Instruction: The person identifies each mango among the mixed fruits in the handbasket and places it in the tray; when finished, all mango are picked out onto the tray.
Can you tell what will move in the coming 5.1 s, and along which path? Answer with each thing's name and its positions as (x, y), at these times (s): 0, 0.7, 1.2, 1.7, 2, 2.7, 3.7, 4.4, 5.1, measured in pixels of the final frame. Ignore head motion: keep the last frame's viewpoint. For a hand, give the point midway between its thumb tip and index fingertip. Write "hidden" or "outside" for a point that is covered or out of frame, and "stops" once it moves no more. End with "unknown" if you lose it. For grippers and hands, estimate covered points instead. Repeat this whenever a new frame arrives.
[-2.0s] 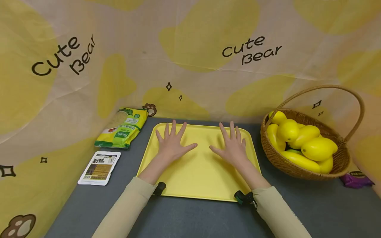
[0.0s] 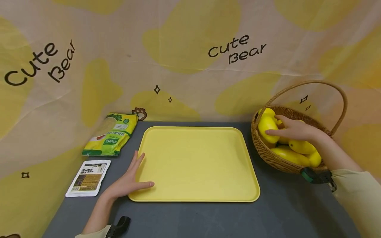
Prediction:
yellow mango: (268, 128) (282, 126) (254, 132) (211, 138) (194, 140) (169, 138) (164, 141) (160, 138) (159, 138)
right hand: (270, 123) (282, 125) (255, 134) (209, 140) (192, 143) (167, 139) (162, 142) (157, 139) (157, 139)

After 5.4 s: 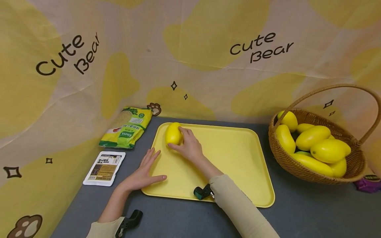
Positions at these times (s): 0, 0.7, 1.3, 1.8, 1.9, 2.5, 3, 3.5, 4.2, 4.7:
yellow mango: (329, 151) (329, 151) (329, 151) (329, 151) (329, 151) (325, 149) (324, 149) (324, 148) (324, 145) (309, 141)
right hand: (171, 135) (179, 138) (209, 143) (254, 153) (268, 151) (323, 136) (324, 139) (325, 142) (318, 143) (309, 137)

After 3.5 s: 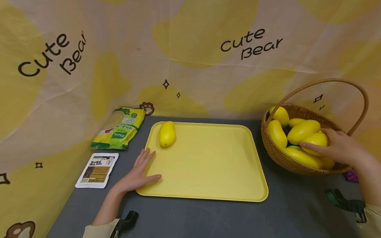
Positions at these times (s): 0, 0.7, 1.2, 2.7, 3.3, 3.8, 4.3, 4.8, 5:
yellow mango: (314, 142) (314, 139) (299, 136) (208, 140) (194, 137) (192, 135) stops
right hand: (314, 136) (308, 137) (299, 132) (204, 137) (190, 136) (189, 134) stops

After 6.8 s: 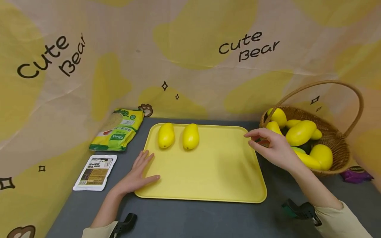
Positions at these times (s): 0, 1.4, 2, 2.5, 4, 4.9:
yellow mango: (301, 133) (299, 133) (297, 133) (298, 130) (268, 134) (226, 138)
right hand: (245, 140) (299, 123) (295, 129) (296, 127) (268, 134) (223, 136)

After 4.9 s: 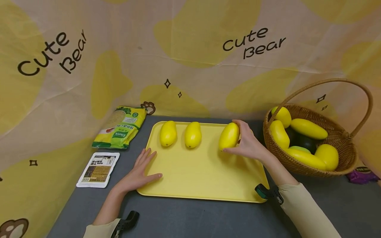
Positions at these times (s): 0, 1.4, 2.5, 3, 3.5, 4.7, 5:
yellow mango: (229, 138) (217, 136) stops
right hand: (226, 135) (214, 132) (215, 133) (214, 133) (214, 133) (269, 128) (282, 121)

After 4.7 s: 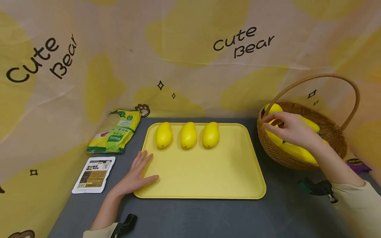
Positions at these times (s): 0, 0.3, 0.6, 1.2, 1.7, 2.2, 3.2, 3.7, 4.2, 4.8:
yellow mango: (273, 134) (273, 134) (273, 134) (272, 131) (272, 131) (274, 128) (291, 125) (257, 133) (233, 141) (232, 137)
right hand: (262, 125) (274, 118) (278, 118) (272, 131) (270, 133) (272, 127) (295, 122) (262, 129) (235, 132) (233, 131)

